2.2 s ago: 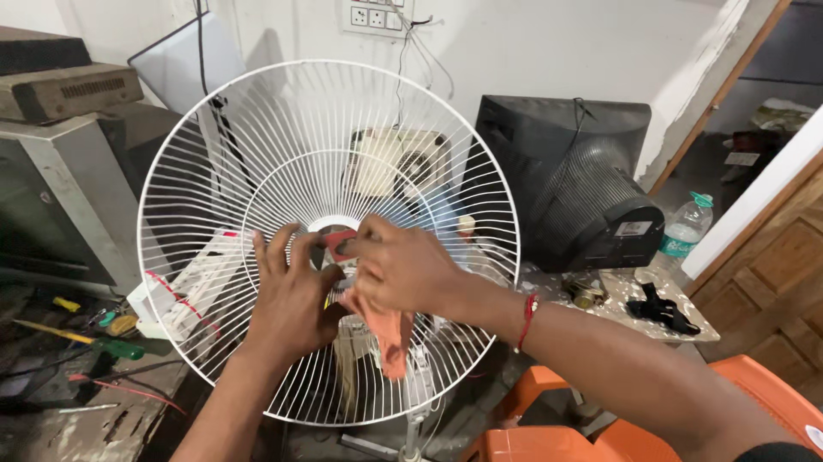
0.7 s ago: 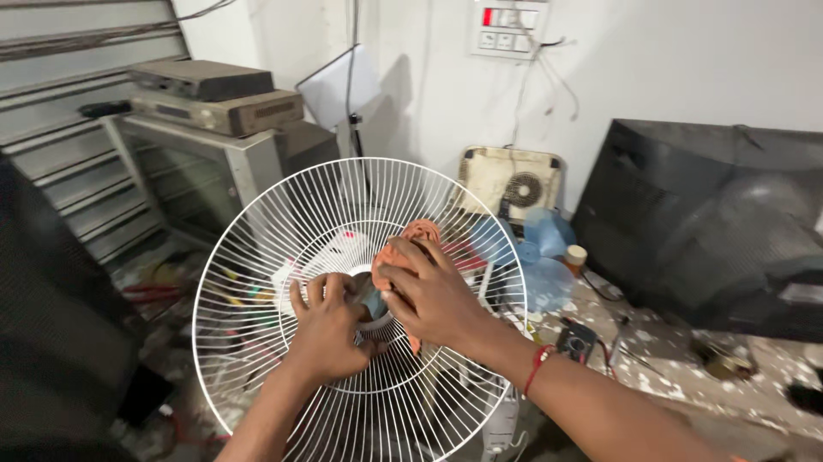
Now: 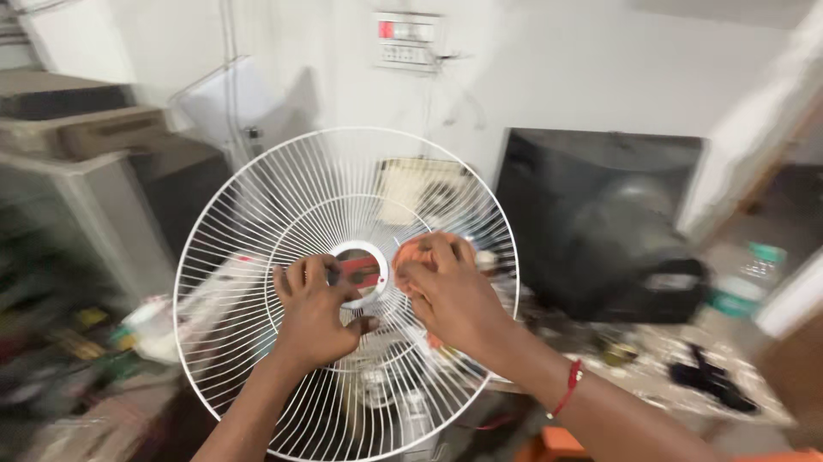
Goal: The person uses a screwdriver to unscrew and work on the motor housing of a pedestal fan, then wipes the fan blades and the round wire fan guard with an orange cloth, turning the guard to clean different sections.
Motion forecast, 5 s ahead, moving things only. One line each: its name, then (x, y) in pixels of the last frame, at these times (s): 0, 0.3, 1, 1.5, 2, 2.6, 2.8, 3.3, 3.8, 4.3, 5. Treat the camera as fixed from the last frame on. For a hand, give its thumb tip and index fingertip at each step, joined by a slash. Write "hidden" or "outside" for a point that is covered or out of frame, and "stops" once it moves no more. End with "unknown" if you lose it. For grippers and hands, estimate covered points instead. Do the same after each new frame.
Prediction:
round white wire fan guard: (352, 280) (487, 255) (497, 230) (483, 245) (498, 265) (490, 292) (513, 306) (500, 295) (475, 253) (516, 282) (520, 288)
orange cloth: (414, 261) (567, 231) (536, 233) (503, 218) (577, 165) (609, 220) (582, 198) (512, 205) (569, 220) (572, 205) (552, 170)
left hand: (376, 328)/(358, 300) (511, 301)/(495, 273) (504, 291)/(504, 260) (495, 308)/(494, 283) (480, 323)/(479, 299) (473, 344)/(472, 316) (493, 357)/(500, 334) (483, 339)/(482, 315) (486, 304)/(477, 277) (433, 223)/(408, 184) (398, 220)/(410, 173)
right hand: (415, 299)/(401, 274) (557, 275)/(560, 231) (510, 253)/(498, 222) (504, 246)/(485, 207) (595, 191)/(577, 159) (590, 247)/(627, 211) (560, 202)/(607, 179) (526, 236)/(524, 194) (580, 235)/(618, 207) (606, 207)/(621, 178) (546, 191)/(576, 155)

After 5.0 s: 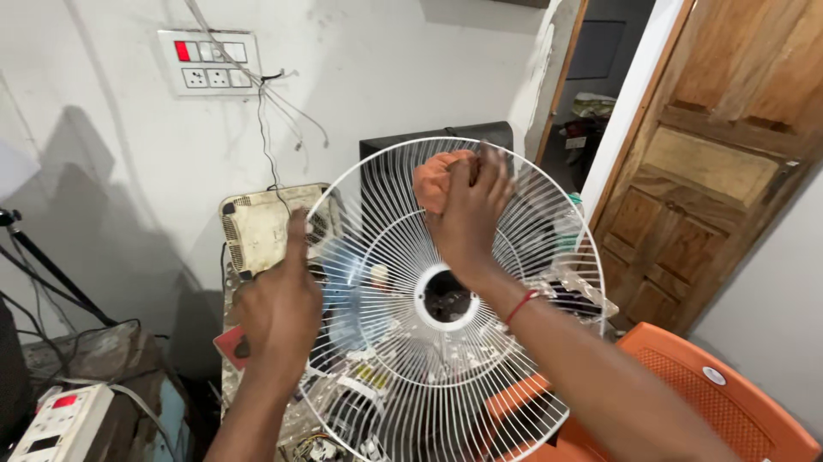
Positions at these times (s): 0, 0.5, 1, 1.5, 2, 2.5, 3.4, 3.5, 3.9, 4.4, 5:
round white wire fan guard: (447, 298) (428, 290) (441, 299) (438, 280) (360, 264) (371, 255) (410, 220) (421, 227) (372, 214) (384, 231) (395, 277)
orange cloth: (437, 180) (324, 235) (368, 176) (306, 242) (402, 364) (437, 195) (312, 249) (294, 238) (343, 341) (436, 203) (393, 144)
left hand: (295, 274)/(293, 218) (290, 274)/(280, 218) (291, 275)/(283, 214) (286, 261)/(265, 226) (198, 300)/(173, 257) (215, 302)/(189, 266) (273, 265)/(249, 234) (281, 260)/(263, 229) (227, 255)/(205, 233) (246, 263)/(223, 242) (246, 269)/(233, 244)
right hand: (437, 200)/(456, 162) (338, 284)/(315, 249) (371, 194)/(383, 160) (329, 295)/(316, 263) (428, 400)/(425, 385) (445, 218)/(455, 185) (316, 259)/(312, 230) (302, 264)/(300, 224) (361, 367)/(332, 348) (428, 205)/(434, 187) (407, 161)/(406, 145)

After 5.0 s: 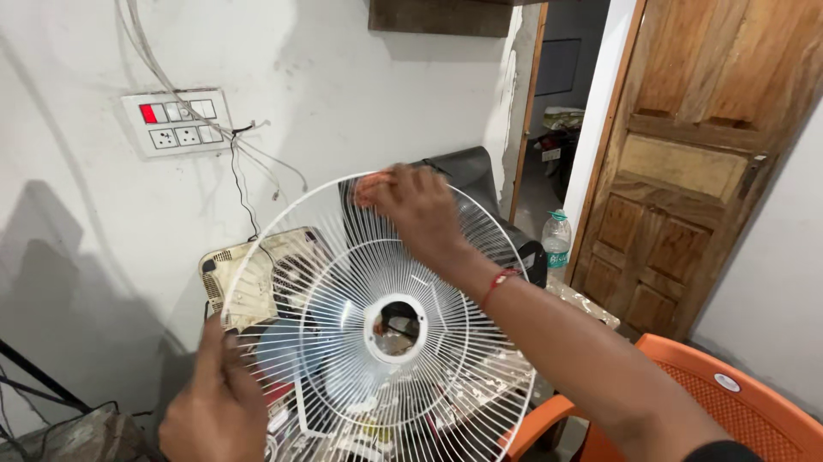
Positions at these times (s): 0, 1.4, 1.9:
round white wire fan guard: (390, 329) (421, 260) (372, 289)
orange cloth: (372, 189) (527, 279) (488, 282)
left hand: (227, 343)/(210, 317) (384, 316)/(324, 289) (431, 313)/(388, 289)
right hand: (388, 205)/(386, 188) (525, 298)/(534, 278) (492, 305)/(498, 281)

